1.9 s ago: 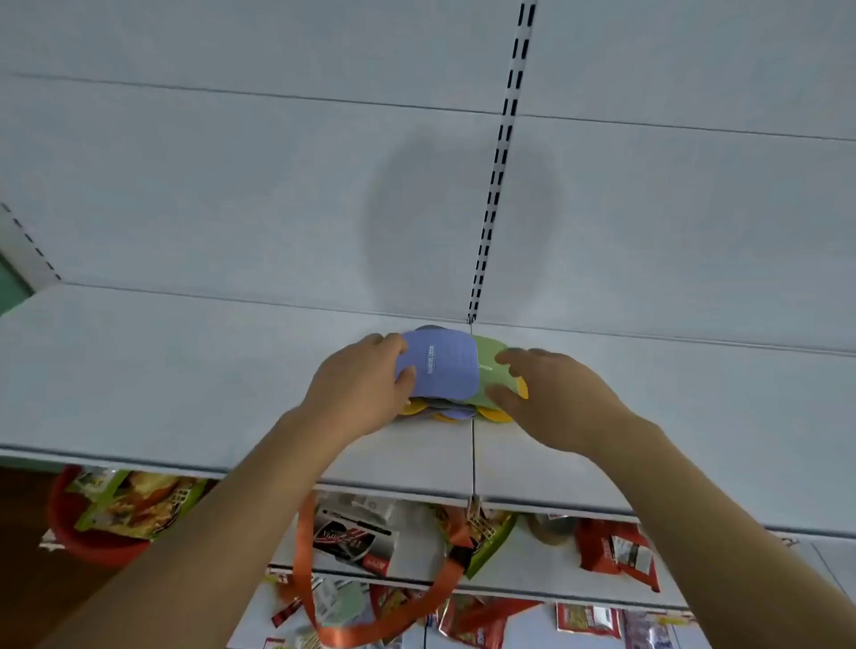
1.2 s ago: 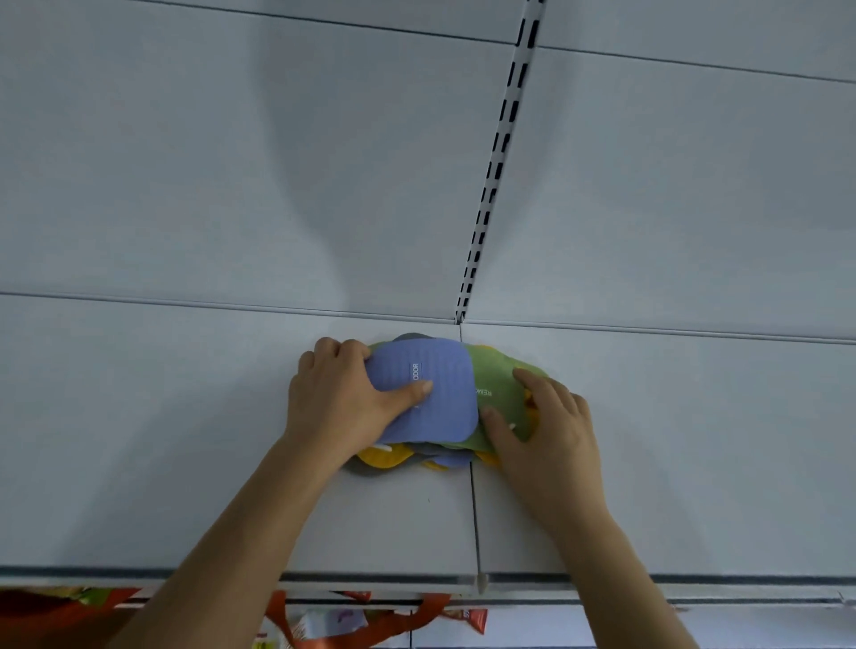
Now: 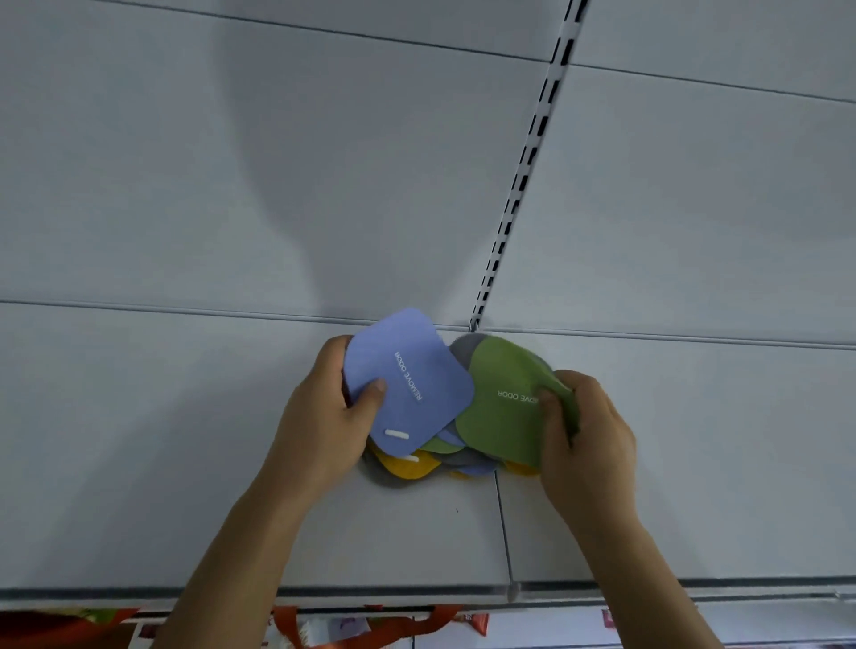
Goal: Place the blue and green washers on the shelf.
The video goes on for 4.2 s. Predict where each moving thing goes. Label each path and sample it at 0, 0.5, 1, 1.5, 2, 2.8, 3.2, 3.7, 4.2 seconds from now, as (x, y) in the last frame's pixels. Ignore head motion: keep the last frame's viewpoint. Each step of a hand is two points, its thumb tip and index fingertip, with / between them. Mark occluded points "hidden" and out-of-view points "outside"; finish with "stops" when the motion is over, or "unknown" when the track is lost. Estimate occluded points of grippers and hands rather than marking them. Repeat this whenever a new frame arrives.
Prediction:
blue square silicone washer: (407, 380) (423, 378) (645, 394) outside outside outside outside outside outside
green square silicone washer: (514, 400) (590, 394) (832, 475) outside outside outside outside outside outside
left hand: (373, 384)/(370, 354) (383, 372)/(375, 342) (600, 401)/(572, 351) outside outside outside outside outside outside
right hand: (556, 402)/(550, 390) (631, 397)/(634, 394) outside outside outside outside outside outside outside

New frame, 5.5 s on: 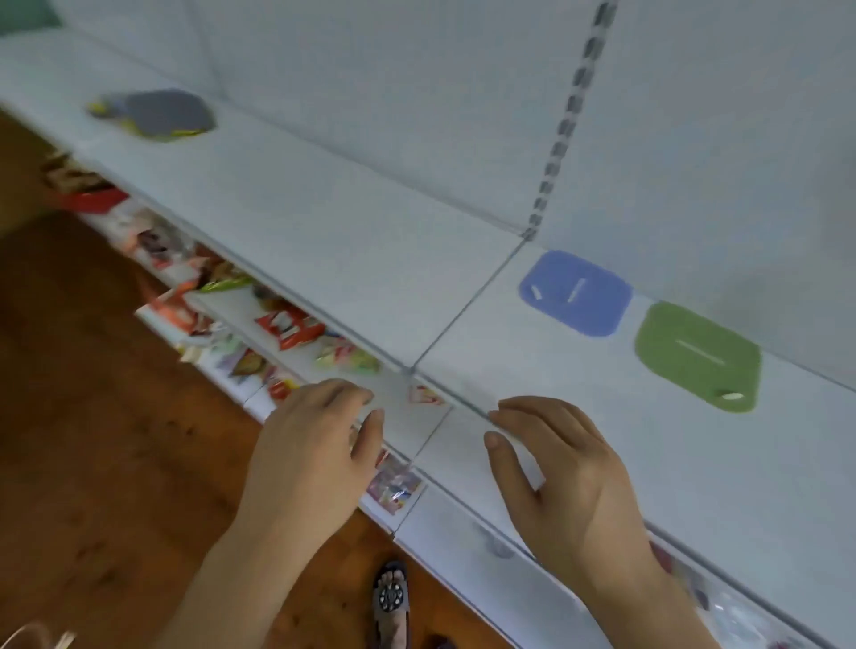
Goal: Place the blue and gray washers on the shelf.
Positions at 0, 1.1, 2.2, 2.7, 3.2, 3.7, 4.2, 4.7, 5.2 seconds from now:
blue square silicone washer: hidden (153, 90) (153, 90) (153, 90) (172, 106) (171, 105) (159, 102) (134, 67) (148, 86)
gray square silicone washer: (169, 111) (169, 111) (169, 111) (175, 102) (197, 115) (191, 121) (189, 115) (181, 91) (185, 115)
left hand: (372, 422)/(368, 407) (19, 292)/(31, 283) (78, 90)/(102, 102) (155, 108)/(168, 102) (171, 106)/(176, 107) (183, 106)/(176, 97) (191, 90)/(184, 95) (147, 55)/(153, 51) (155, 80)/(158, 82)
right hand: (502, 435)/(498, 422) (82, 286)/(108, 279) (134, 138)/(154, 138) (161, 123)/(185, 130) (215, 109)/(207, 114) (198, 140)/(211, 111) (187, 141)/(205, 115) (192, 107)/(191, 79) (194, 134)/(194, 112)

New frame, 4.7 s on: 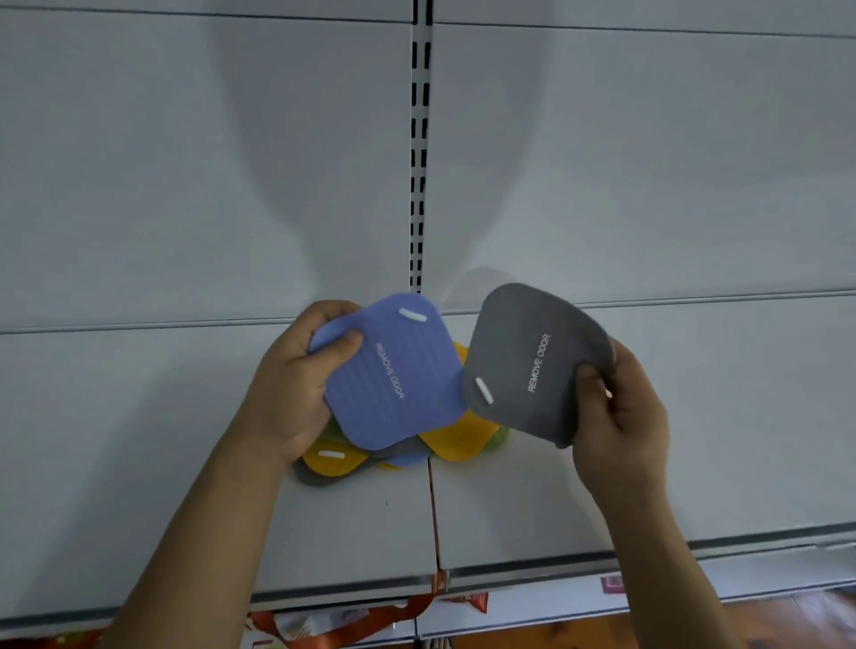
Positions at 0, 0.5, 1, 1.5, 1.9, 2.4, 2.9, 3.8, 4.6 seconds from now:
blue square silicone washer: (391, 371) (377, 382) (458, 390) outside outside outside outside outside outside
gray square silicone washer: (538, 364) (490, 388) (627, 463) outside outside outside outside outside outside
left hand: (361, 335)/(367, 322) (351, 362)/(348, 362) (421, 367)/(432, 352) outside outside outside outside outside outside
right hand: (589, 376)/(580, 339) (523, 406)/(503, 375) (675, 480)/(675, 456) outside outside outside outside outside outside

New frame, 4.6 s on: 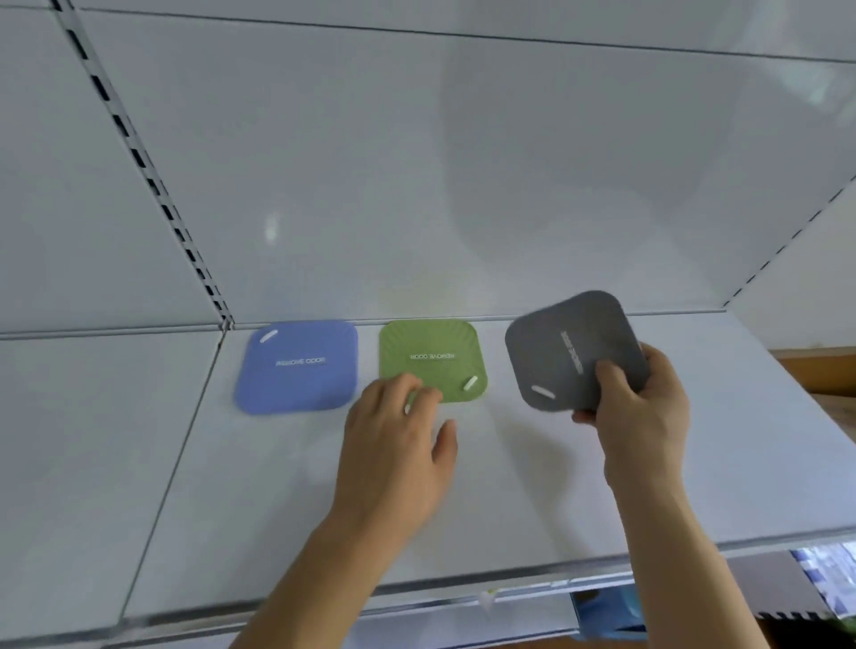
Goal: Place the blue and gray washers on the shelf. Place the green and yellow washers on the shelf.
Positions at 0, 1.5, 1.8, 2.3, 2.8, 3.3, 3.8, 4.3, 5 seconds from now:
gray square silicone washer: (574, 352) (542, 348) stops
left hand: (439, 425)/(427, 409) (446, 469)/(427, 450) (353, 553)/(338, 537) outside outside outside outside outside outside
right hand: (610, 375)/(610, 350) (582, 387)/(595, 383) (458, 522)/(459, 513) outside outside outside outside outside outside

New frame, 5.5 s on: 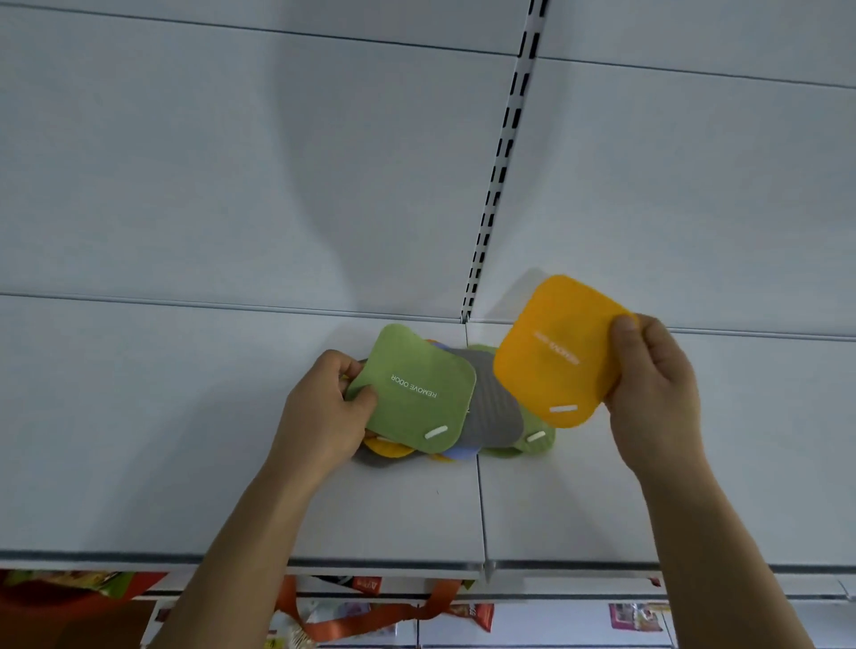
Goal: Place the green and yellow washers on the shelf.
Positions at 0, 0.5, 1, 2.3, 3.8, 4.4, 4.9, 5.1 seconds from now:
green square silicone washer: (413, 388) (424, 390) (472, 388) outside outside outside stops
yellow square silicone washer: (562, 351) (538, 399) (617, 431) outside outside outside outside outside
left hand: (367, 394)/(364, 382) (384, 397)/(387, 368) (431, 387)/(436, 359) outside outside outside outside outside
right hand: (625, 321)/(599, 339) (550, 408)/(579, 382) (661, 440)/(659, 435) outside outside outside outside outside

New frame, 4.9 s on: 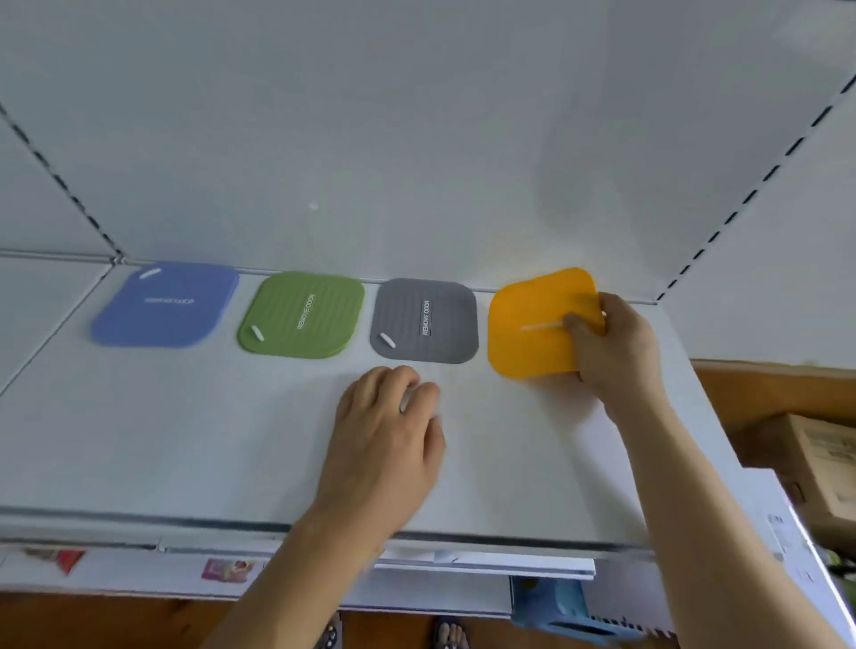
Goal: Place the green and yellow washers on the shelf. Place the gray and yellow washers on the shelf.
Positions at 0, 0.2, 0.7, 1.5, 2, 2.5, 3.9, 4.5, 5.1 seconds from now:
yellow square silicone washer: (543, 324) (531, 325) (521, 317) (521, 317) hidden hidden hidden hidden hidden
left hand: (424, 420)/(424, 408) (424, 422)/(424, 403) (415, 430)/(408, 414) outside outside outside outside outside outside
right hand: (574, 319)/(580, 299) (570, 329)/(574, 308) (565, 350)/(588, 334) outside outside outside outside outside outside

